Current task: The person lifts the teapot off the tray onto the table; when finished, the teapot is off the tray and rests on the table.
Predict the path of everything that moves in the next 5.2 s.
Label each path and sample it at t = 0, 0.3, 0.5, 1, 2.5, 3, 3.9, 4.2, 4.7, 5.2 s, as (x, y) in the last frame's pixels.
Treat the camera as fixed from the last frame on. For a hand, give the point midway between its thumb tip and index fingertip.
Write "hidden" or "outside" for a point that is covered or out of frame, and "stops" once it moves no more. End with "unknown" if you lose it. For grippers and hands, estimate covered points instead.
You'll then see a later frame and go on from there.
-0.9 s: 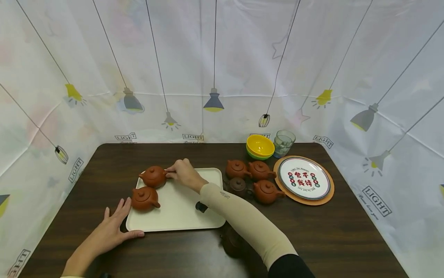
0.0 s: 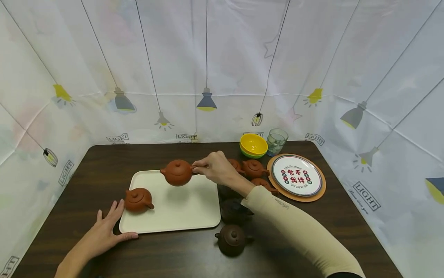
round reddish-brown clay teapot: (178, 173) (206, 179) (228, 181) (268, 197) (269, 213) stops
right hand: (201, 167) (229, 174) (250, 177) (289, 195) (289, 208) (251, 177) (153, 206) (158, 198) (158, 198) (161, 190)

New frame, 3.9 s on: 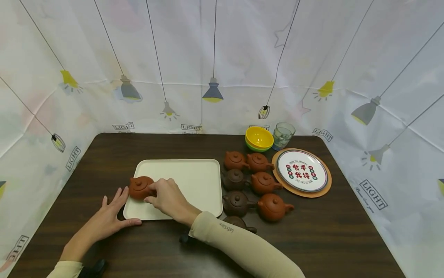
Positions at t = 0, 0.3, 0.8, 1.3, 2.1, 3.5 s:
reddish-brown clay teapot with ringed lid: (142, 188) (141, 188) (141, 189) (141, 182) (206, 186) (274, 236)
right hand: (157, 196) (162, 188) (162, 188) (165, 180) (231, 182) (296, 231)

